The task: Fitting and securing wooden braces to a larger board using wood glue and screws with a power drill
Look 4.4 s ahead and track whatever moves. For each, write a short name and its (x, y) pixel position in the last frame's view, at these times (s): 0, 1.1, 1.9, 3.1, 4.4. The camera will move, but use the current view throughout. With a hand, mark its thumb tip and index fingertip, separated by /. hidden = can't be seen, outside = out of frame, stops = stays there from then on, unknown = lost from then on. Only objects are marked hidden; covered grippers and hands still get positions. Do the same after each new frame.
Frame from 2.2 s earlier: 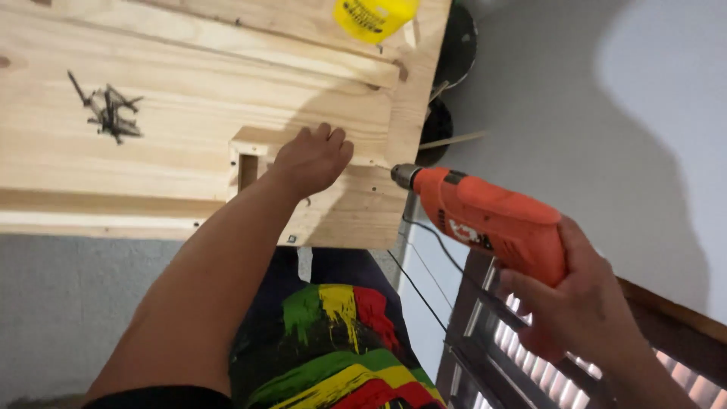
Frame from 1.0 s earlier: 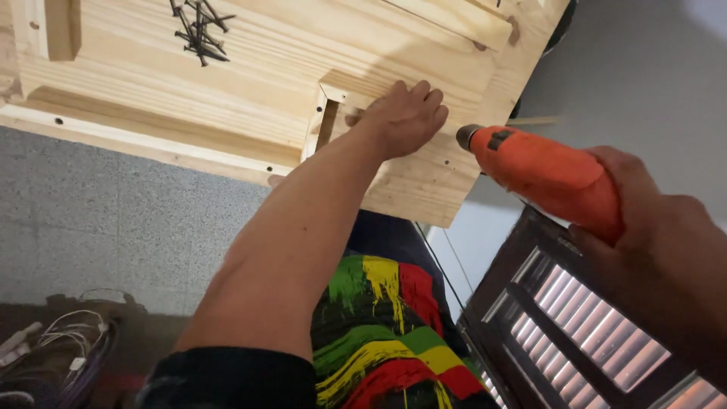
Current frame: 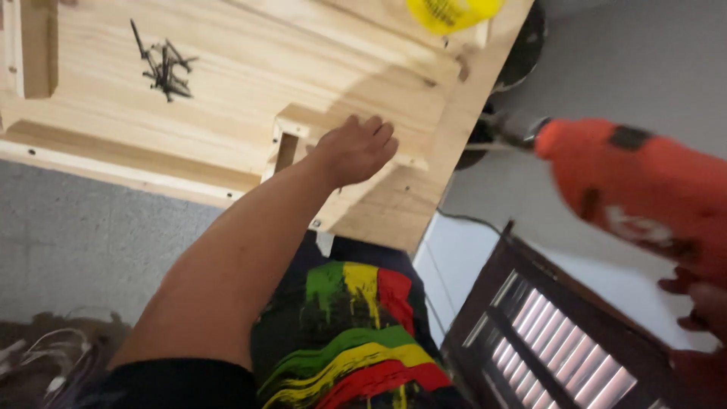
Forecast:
orange corded drill: (642, 187) outside stops
orange and black cordless driver: hidden outside outside hidden (498, 220)
left hand: (384, 153)/(380, 149) (377, 154)/(377, 149) (388, 144)/(385, 134) (378, 155)/(378, 149) (378, 157)/(384, 147)
right hand: (693, 351)/(678, 282) (530, 10)/(527, 23) (168, 73)/(166, 71) (400, 165)/(411, 166) (465, 230)/(463, 243)

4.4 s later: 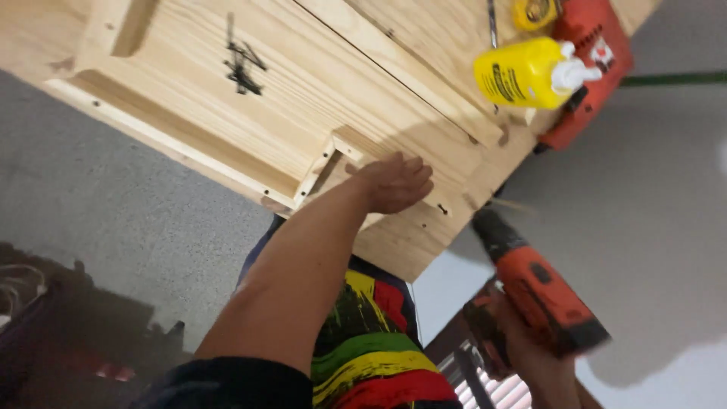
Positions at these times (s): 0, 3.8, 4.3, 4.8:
left hand: (415, 191)/(422, 183) (419, 163)/(420, 168) (419, 172)/(416, 177) (408, 185)/(412, 184)

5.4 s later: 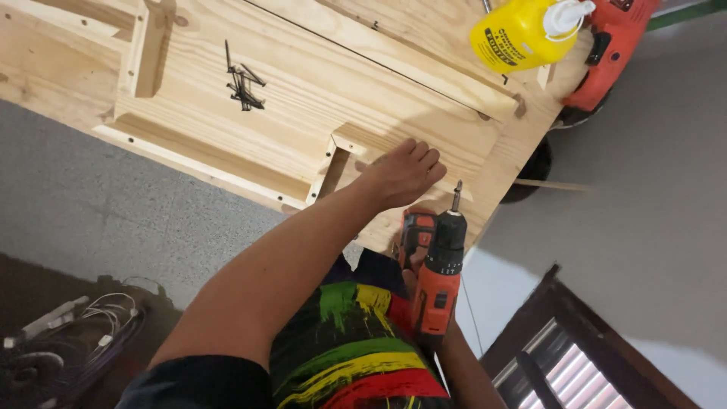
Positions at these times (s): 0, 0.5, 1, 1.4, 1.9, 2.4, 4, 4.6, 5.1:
orange corded drill: (616, 34) (616, 34) (616, 34) (616, 34) outside outside (313, 200) (302, 202) outside
left hand: (432, 177)/(431, 170) (356, 158)/(353, 140) (363, 164)/(361, 140) (363, 163)/(357, 144) (349, 151)/(344, 126) (343, 158)/(342, 137) (348, 136)/(350, 134) (351, 127)/(355, 128) (343, 103)/(341, 110)
right hand: (401, 263)/(405, 258) (422, 273)/(432, 265) (527, 229)/(543, 211) (616, 43)/(619, 52) (654, 9)/(616, 25) outside (321, 250)/(350, 172) (315, 252)/(343, 174) outside

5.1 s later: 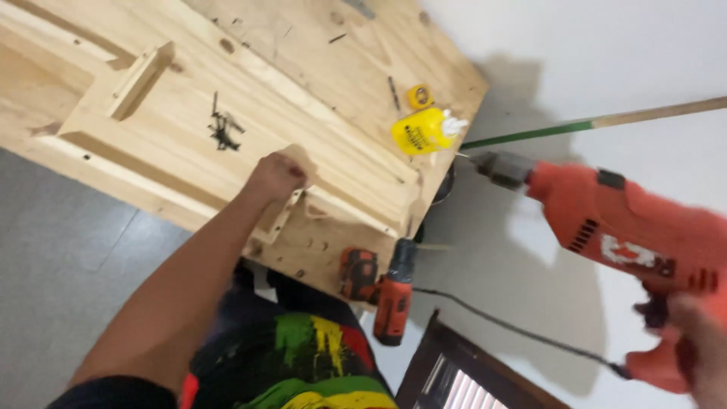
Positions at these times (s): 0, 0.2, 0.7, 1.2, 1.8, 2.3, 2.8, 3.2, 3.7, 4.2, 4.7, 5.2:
orange corded drill: (630, 227) (574, 207) (466, 117) (456, 101) stops
orange and black cordless driver: (386, 293) (386, 293) (386, 293) (386, 293) (382, 283) (378, 306) (382, 310) (369, 286) (352, 235) (353, 209) (351, 188) (344, 189)
black screw: hidden hidden hidden hidden hidden (332, 206) (354, 225) (327, 213) (301, 174) (294, 169) (287, 160) (287, 163)
left hand: (288, 158)/(286, 163) (301, 174)/(295, 182) (299, 175)/(295, 167) (238, 134)/(240, 118) (269, 131)/(279, 132) (336, 221)/(320, 206) (353, 218)/(339, 210) (322, 202)/(310, 206) (304, 184)/(296, 185) (300, 180)/(293, 183) (271, 163)/(287, 148) (290, 187)/(295, 176)
right hand: (657, 295)/(637, 281) (590, 250)/(566, 246) (484, 136)/(466, 149) (471, 119)/(460, 129) (379, 281)/(377, 256) (367, 301)/(367, 296) (370, 310)/(369, 298) (357, 294)/(359, 285) (337, 257)/(335, 251) (336, 237)/(353, 239) (335, 218)/(342, 223) (328, 215)/(326, 207)

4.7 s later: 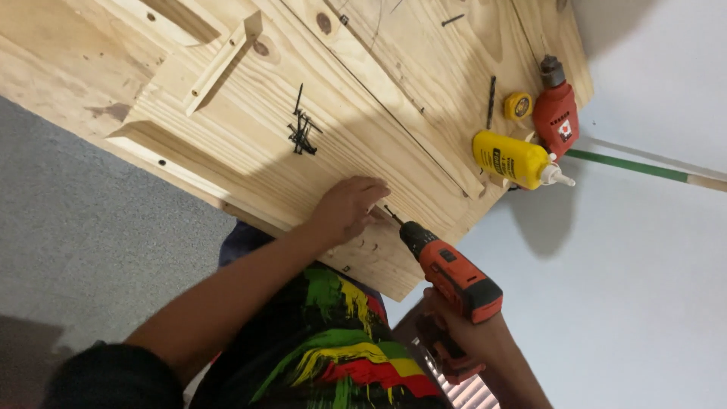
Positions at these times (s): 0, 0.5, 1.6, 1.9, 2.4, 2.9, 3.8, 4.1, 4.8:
orange and black cordless driver: (457, 276) (450, 274) (449, 270) (450, 261) (447, 275) (450, 287) (433, 265) (432, 253) (428, 328)
left hand: (377, 222)/(389, 192) (374, 215)/(380, 203) (374, 196)/(379, 194) (372, 197)/(379, 189) (370, 195)/(379, 187) (371, 194)/(377, 188) (378, 196)/(378, 197) (380, 202)/(383, 197) (377, 214)/(388, 202)
right hand: (430, 295)/(437, 304) (426, 292)/(421, 274) (420, 282)/(419, 294) (419, 276)/(423, 283) (417, 288)/(414, 291) (423, 298)/(423, 292) (399, 265)/(405, 269) (393, 267)/(397, 276) (409, 328)/(416, 315)

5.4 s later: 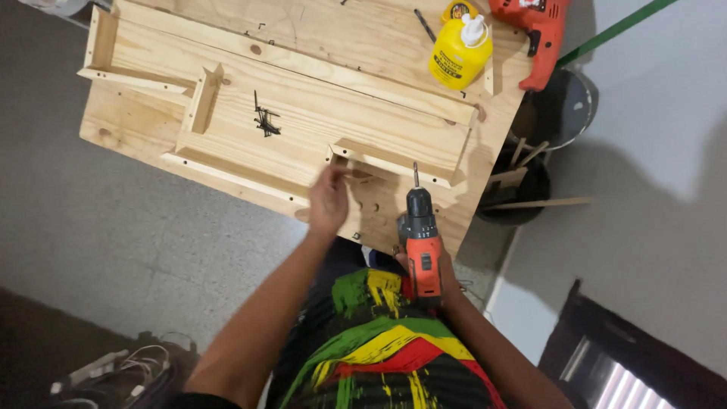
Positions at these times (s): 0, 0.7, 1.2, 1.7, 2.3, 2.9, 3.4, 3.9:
orange and black cordless driver: (423, 252) (441, 285) (485, 315) (510, 341) (449, 271) (431, 249) (427, 251) (443, 247)
left hand: (343, 180)/(346, 174) (390, 189)/(399, 183) (447, 209)/(461, 205) (490, 246)/(502, 239) (355, 258)/(342, 251) (227, 235)/(272, 221) (354, 207)/(352, 173) (300, 187)/(301, 152)
right hand: (392, 255)/(399, 249) (408, 281)/(418, 268) (440, 293)/(455, 287) (464, 322)/(475, 322) (430, 258)/(440, 254) (403, 262)/(411, 245) (412, 265)/(426, 253) (402, 296)/(409, 294)

